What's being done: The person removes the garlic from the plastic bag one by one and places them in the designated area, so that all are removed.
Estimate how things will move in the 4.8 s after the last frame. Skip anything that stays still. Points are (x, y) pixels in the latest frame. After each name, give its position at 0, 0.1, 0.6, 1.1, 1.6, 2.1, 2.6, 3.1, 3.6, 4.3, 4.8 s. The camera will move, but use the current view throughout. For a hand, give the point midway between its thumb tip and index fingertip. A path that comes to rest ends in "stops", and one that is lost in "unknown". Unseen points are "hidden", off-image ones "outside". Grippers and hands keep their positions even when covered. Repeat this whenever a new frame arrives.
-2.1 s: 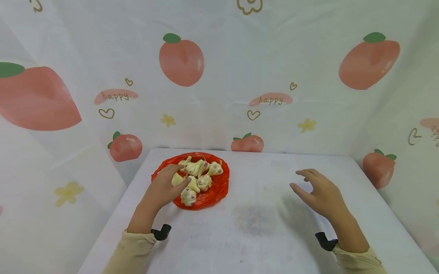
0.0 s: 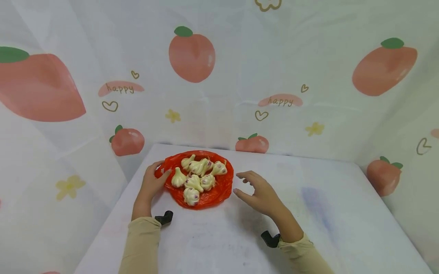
white garlic bulb: (191, 196) (191, 196) (191, 196) (191, 196) (191, 197) (191, 197) (188, 195) (206, 184) (247, 175) (297, 182) (301, 187)
right hand: (233, 185) (228, 186) (205, 192) (188, 199) (186, 201) (187, 200) (185, 198) (206, 187) (247, 177) (299, 182) (302, 188)

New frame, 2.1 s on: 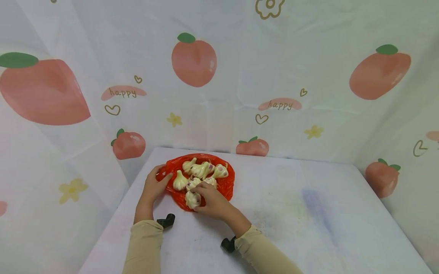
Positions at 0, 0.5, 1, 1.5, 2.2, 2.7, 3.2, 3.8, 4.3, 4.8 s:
white garlic bulb: (193, 199) (190, 198) (209, 187) (249, 177) (297, 184) (301, 189) (299, 191) stops
right hand: (189, 202) (187, 200) (208, 189) (248, 179) (299, 184) (303, 190) (301, 190) (286, 177) (250, 175) (224, 179)

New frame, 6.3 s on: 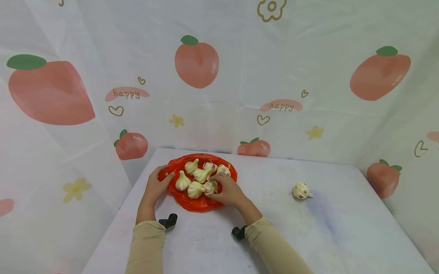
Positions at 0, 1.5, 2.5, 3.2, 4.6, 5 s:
white garlic bulb: (210, 188) (209, 190) (244, 177) (270, 186) (265, 187) (265, 187)
right hand: (206, 189) (205, 192) (243, 178) (269, 186) (259, 180) (242, 178)

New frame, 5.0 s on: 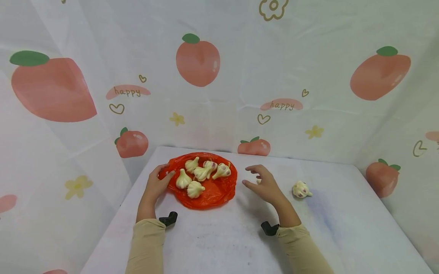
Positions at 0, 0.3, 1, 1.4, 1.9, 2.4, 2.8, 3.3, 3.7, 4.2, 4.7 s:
white garlic bulb: (195, 190) (195, 190) (195, 190) (194, 189) (194, 189) (195, 190) (198, 191) (211, 188) (231, 181) (262, 171) (283, 176)
right hand: (243, 176) (225, 180) (200, 190) (199, 191) (197, 191) (198, 191) (201, 190) (215, 186) (237, 180) (269, 172) (291, 177)

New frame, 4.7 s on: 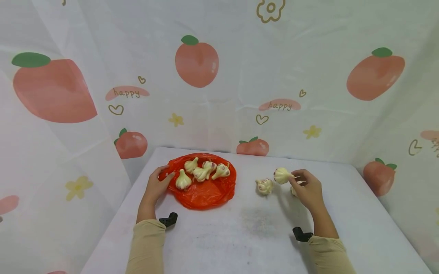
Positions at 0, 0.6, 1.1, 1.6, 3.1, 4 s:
white garlic bulb: (281, 176) (281, 185) stops
right hand: (290, 177) (289, 185) (288, 186) (288, 181) (227, 170) (218, 170)

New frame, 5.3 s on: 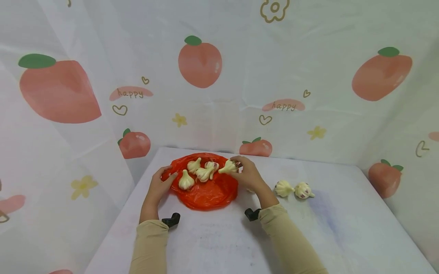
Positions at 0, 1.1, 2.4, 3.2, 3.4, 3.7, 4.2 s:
white garlic bulb: (229, 167) (275, 167) (326, 183) (331, 191) stops
right hand: (227, 167) (275, 167) (327, 183) (338, 190) (337, 191) (338, 189) (336, 186)

